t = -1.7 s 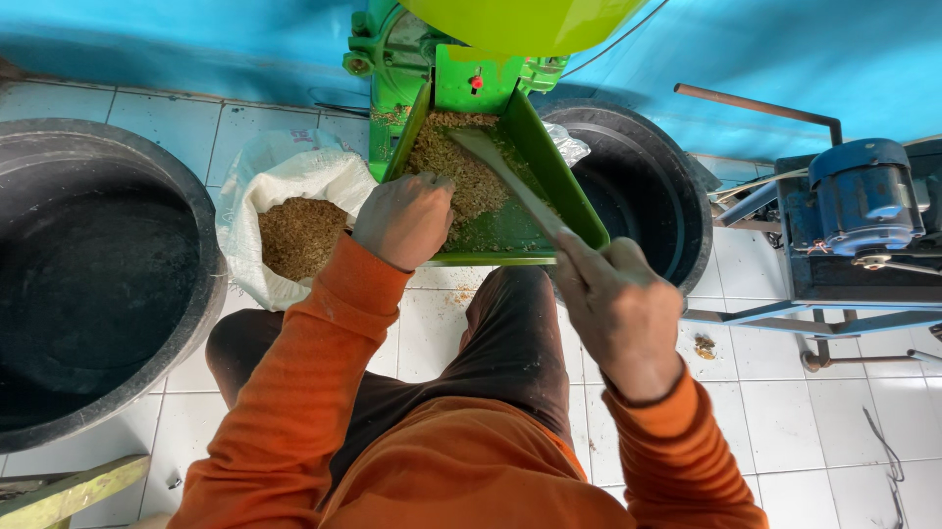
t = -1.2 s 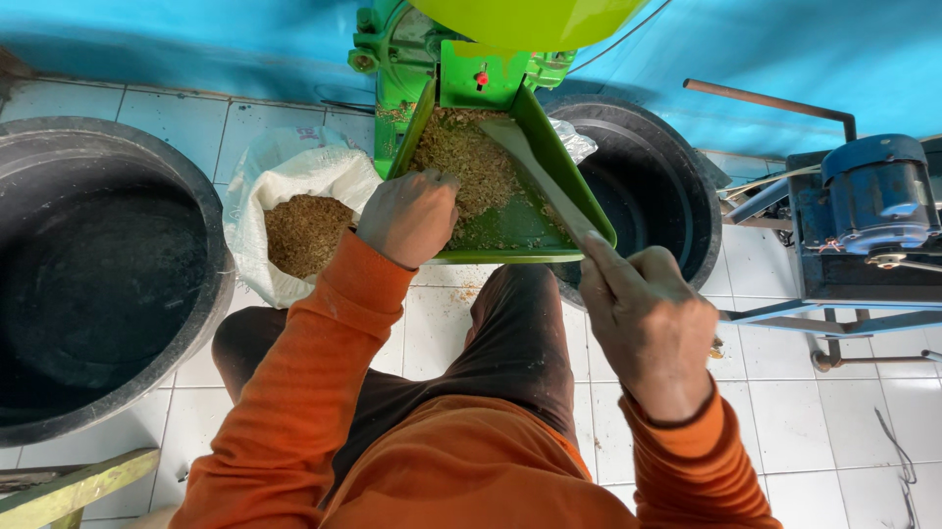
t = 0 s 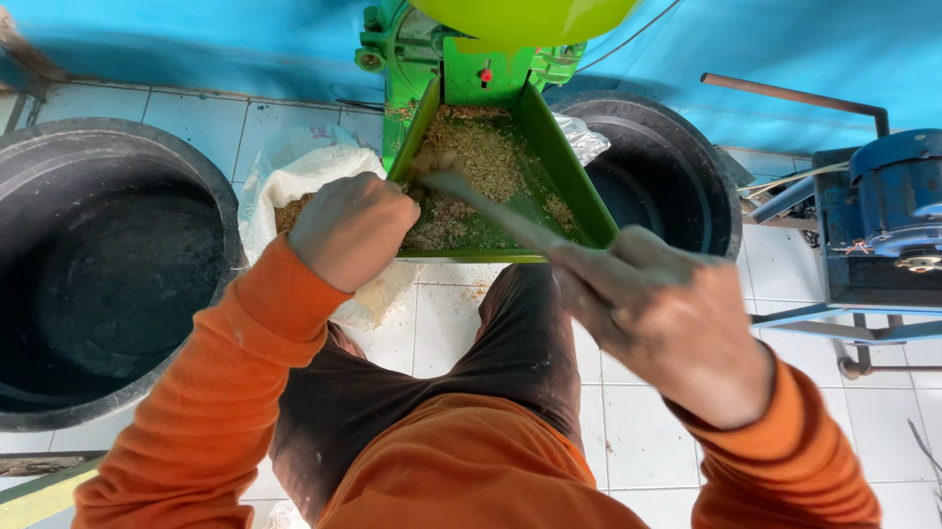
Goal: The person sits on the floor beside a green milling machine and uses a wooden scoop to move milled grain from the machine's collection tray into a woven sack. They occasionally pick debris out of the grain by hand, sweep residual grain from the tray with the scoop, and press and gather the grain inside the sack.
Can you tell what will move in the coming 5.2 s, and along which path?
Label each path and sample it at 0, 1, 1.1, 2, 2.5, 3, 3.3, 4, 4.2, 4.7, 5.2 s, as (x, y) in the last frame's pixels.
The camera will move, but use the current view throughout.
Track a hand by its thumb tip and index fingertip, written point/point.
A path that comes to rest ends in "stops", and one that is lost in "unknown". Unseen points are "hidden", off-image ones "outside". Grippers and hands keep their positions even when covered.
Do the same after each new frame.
wooden spatula scoop: (515, 225) (528, 176) (505, 185) (534, 168) (518, 171) (546, 201) (524, 163) (673, 244) (698, 286) (555, 208) (525, 220)
left hand: (389, 219)/(385, 229) (429, 195)/(431, 199) (433, 200)/(433, 205) (445, 202)/(442, 208) (437, 203)/(436, 212) (441, 202)/(440, 208) (436, 206)/(434, 213) (450, 212)/(448, 213) (464, 201)/(467, 200) (428, 225)/(428, 228) (431, 206)/(430, 213)
right hand: (563, 286)/(564, 244) (546, 231)/(549, 205) (540, 240)/(545, 212) (562, 214)/(567, 193) (535, 210)/(536, 190) (581, 265)/(587, 243) (541, 200)/(545, 179) (819, 356)/(813, 311) (823, 372)/(812, 329) (583, 257)/(588, 227) (588, 305)/(593, 272)

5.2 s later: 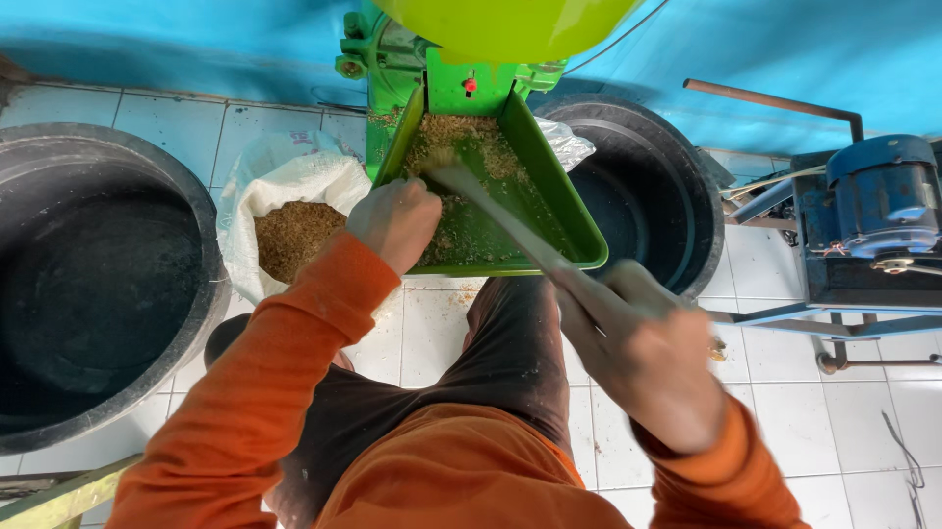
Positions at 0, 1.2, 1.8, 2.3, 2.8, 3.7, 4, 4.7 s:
wooden spatula scoop: (515, 229) (548, 219) (493, 206) (566, 245) (562, 210) (480, 187) (487, 192) (511, 183)
left hand: (417, 213)/(416, 220) (417, 212)/(418, 219) (418, 211)/(419, 220) (421, 215)/(423, 220) (359, 214)/(388, 201) (416, 217)/(434, 194) (430, 221)/(438, 198) (428, 222)/(434, 207)
right hand: (581, 315)/(584, 282) (582, 283)/(592, 259) (541, 269)/(549, 242) (646, 341)/(650, 305) (605, 256)/(606, 229) (496, 234)/(502, 215) (509, 240)/(511, 216) (539, 233)/(545, 210)

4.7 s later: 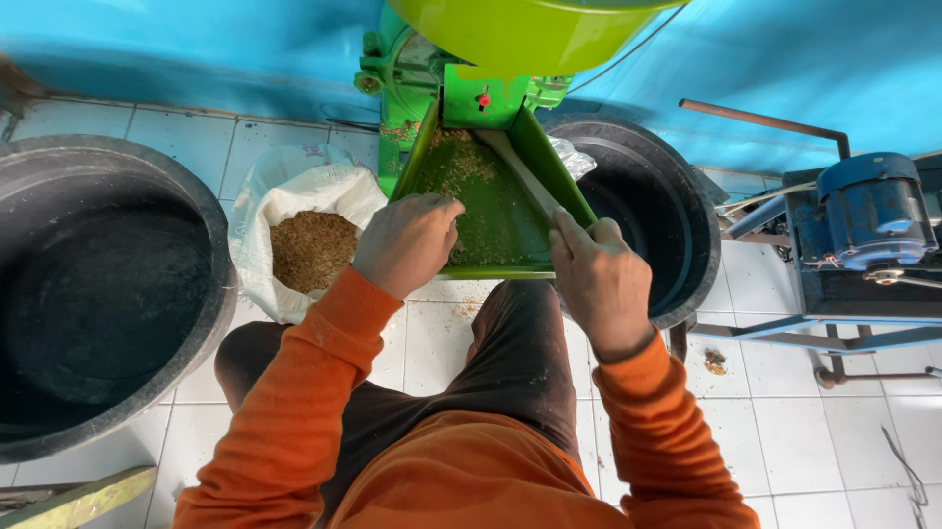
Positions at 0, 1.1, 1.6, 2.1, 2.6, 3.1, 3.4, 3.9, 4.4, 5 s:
wooden spatula scoop: (534, 187) (555, 212) (533, 211) (539, 207) (552, 224) (562, 296) (569, 216) (560, 200) (556, 191) (548, 207)
left hand: (449, 226)/(455, 212) (459, 225)/(460, 221) (453, 225)/(452, 224) (453, 228)/(448, 226) (438, 200)/(445, 188) (403, 191)/(414, 178) (413, 244)/(416, 252) (474, 205)/(459, 180) (457, 220)/(460, 204) (452, 234)/(455, 226)
right hand: (561, 235)/(567, 213) (607, 277)/(614, 254) (571, 265)/(579, 241) (565, 261)/(573, 241) (618, 298)/(623, 268) (649, 361)/(643, 327) (603, 264)/(608, 240) (598, 255)/(603, 238) (587, 242)/(590, 223) (596, 264)/(604, 243)

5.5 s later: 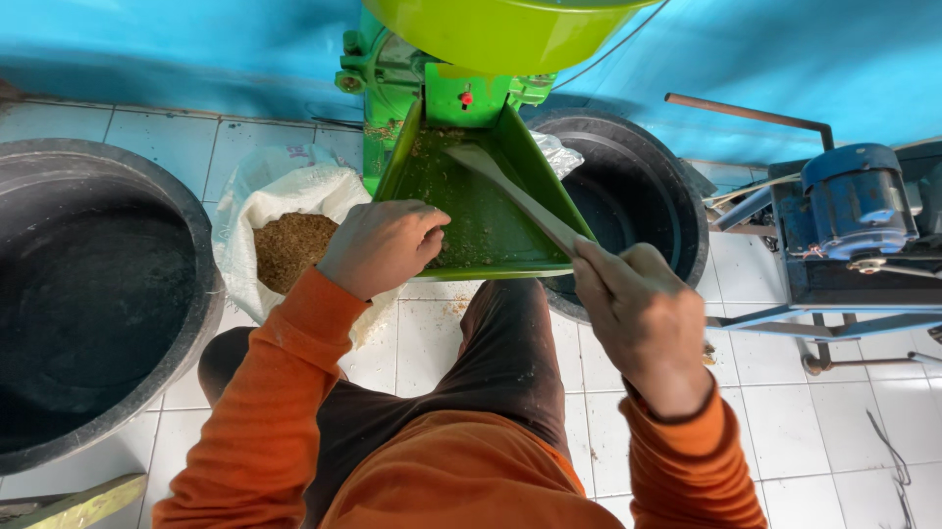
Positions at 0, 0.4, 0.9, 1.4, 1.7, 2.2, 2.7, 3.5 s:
wooden spatula scoop: (530, 206) (556, 192) (680, 206) (589, 255) (582, 253) (666, 238) (583, 225) (551, 197)
left hand: (439, 233)/(440, 225) (438, 238)/(441, 220) (573, 254)/(573, 197) (587, 290)/(578, 209) (586, 292)/(571, 210) (606, 302)/(603, 221) (594, 294)/(601, 260) (568, 292)/(570, 281)
right hand: (579, 262)/(587, 237) (606, 244)/(610, 225) (780, 289)/(763, 276) (617, 285)/(606, 289) (609, 282)/(600, 286) (723, 315)/(715, 320) (628, 244)/(634, 248) (593, 204)/(590, 203)

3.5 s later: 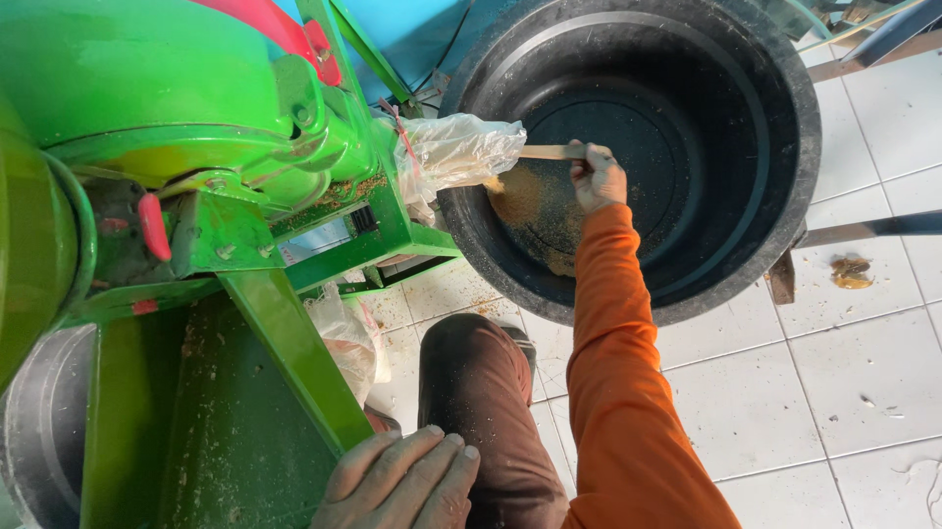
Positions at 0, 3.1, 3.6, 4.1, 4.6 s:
wooden spatula scoop: (527, 151) (502, 211) (477, 239) (469, 239) (480, 234)
left hand: (457, 486)/(465, 451) outside/(186, 505) (267, 508)/(229, 463) (295, 498)/(248, 449) (301, 500)/(243, 446)
right hand: (593, 135)/(589, 136) (512, 233)/(511, 232) (494, 283)/(488, 283) (486, 278)/(482, 270) (495, 276)/(496, 269)

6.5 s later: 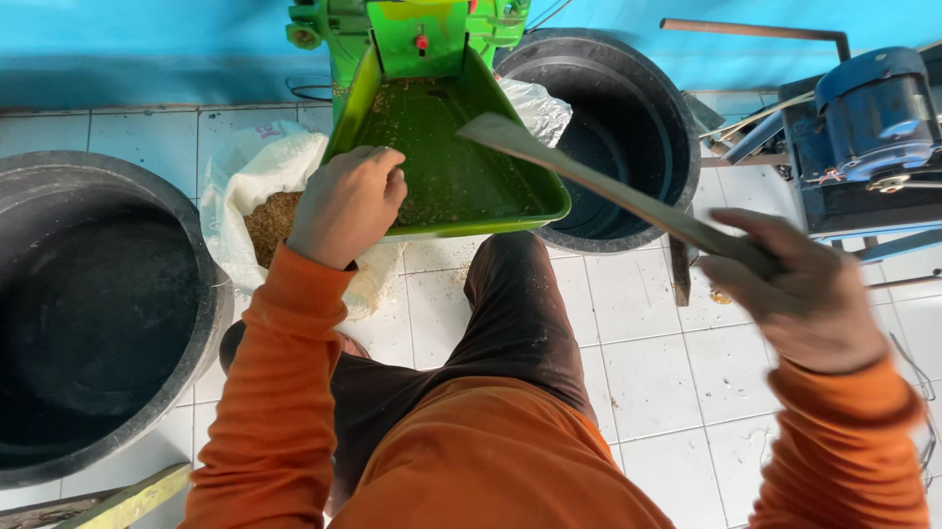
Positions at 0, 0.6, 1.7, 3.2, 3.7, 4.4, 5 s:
wooden spatula scoop: (611, 188) (506, 125) (547, 191) (570, 127) (498, 81) (514, 65) (514, 65)
white woven sack of grain: (272, 217) (272, 217) (294, 225) (282, 229) (285, 231) (277, 222) (273, 217)
left hand: (398, 173)/(396, 162) (369, 144)/(369, 131) (332, 274)/(289, 313) (229, 239)/(208, 224) (230, 253)/(224, 243) (215, 250)/(170, 276) (232, 248)/(180, 240)
right hand: (711, 269)/(713, 225) (541, 184)/(540, 155) (634, 261)/(624, 232) (657, 190)/(641, 145) (575, 138)/(563, 91) (290, 203)/(274, 175) (277, 156)/(270, 113)

